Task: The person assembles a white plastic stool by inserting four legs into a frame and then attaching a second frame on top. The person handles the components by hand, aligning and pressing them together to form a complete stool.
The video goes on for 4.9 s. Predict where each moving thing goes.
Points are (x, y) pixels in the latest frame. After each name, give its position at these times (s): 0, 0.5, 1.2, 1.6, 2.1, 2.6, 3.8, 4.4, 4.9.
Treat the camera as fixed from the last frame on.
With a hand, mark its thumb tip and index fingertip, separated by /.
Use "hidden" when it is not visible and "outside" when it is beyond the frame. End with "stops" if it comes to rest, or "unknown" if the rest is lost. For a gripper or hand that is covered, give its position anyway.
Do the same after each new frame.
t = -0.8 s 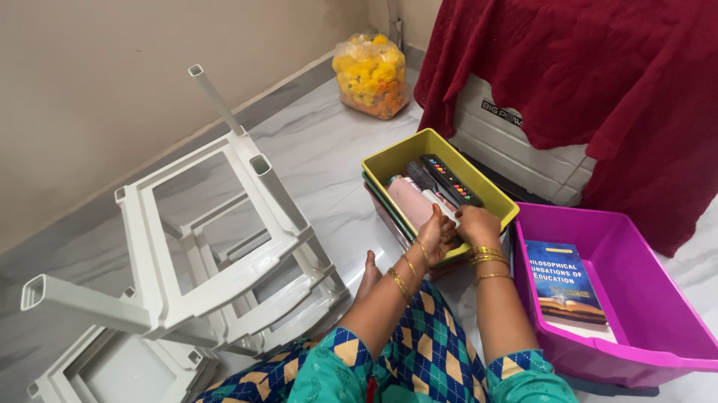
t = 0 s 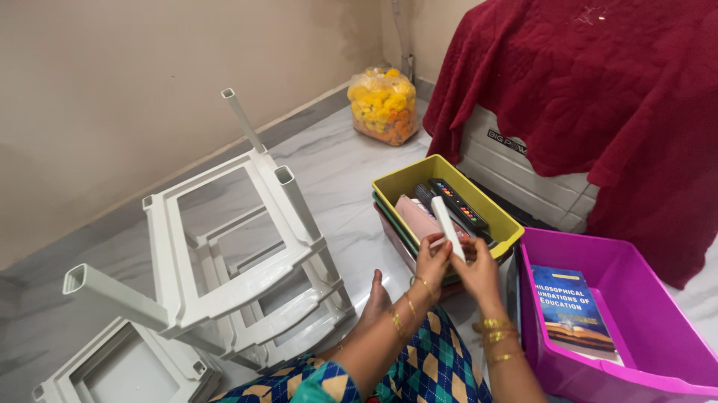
white plastic stool leg: (447, 227) (376, 269) (221, 318) (78, 267) (76, 165) (130, 168) (131, 171) (132, 170) (126, 173)
left hand: (448, 243)/(443, 237) (383, 296)/(378, 275) (234, 353)/(227, 326) (85, 337)/(53, 297) (104, 192)/(97, 182) (144, 184)/(136, 176) (143, 187)/(138, 178) stops
right hand: (451, 254)/(461, 242) (389, 305)/(391, 291) (235, 365)/(227, 324) (100, 335)/(76, 288) (95, 205)/(81, 180) (142, 191)/(132, 172) (142, 194)/(135, 176) (143, 195)/(137, 177) (143, 201)/(135, 180)

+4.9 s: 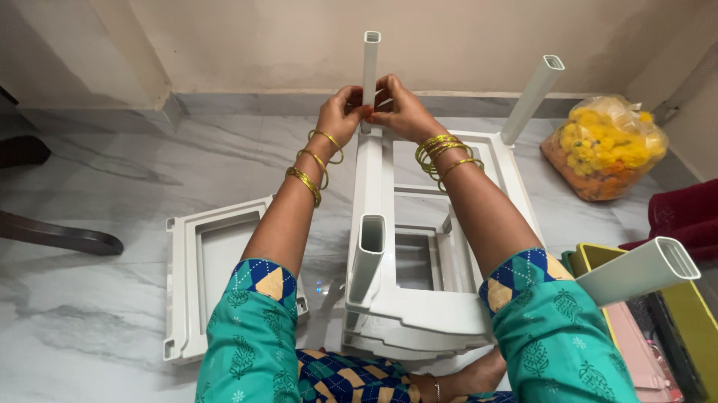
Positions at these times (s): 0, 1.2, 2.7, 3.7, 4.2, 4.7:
left hand: (370, 107)/(367, 92) (365, 115)/(362, 98) outside outside/(443, 398) (399, 357)/(392, 348) (215, 318)/(202, 311)
right hand: (369, 119)/(375, 92) (366, 125)/(378, 97) outside outside outside (285, 340)/(287, 317)

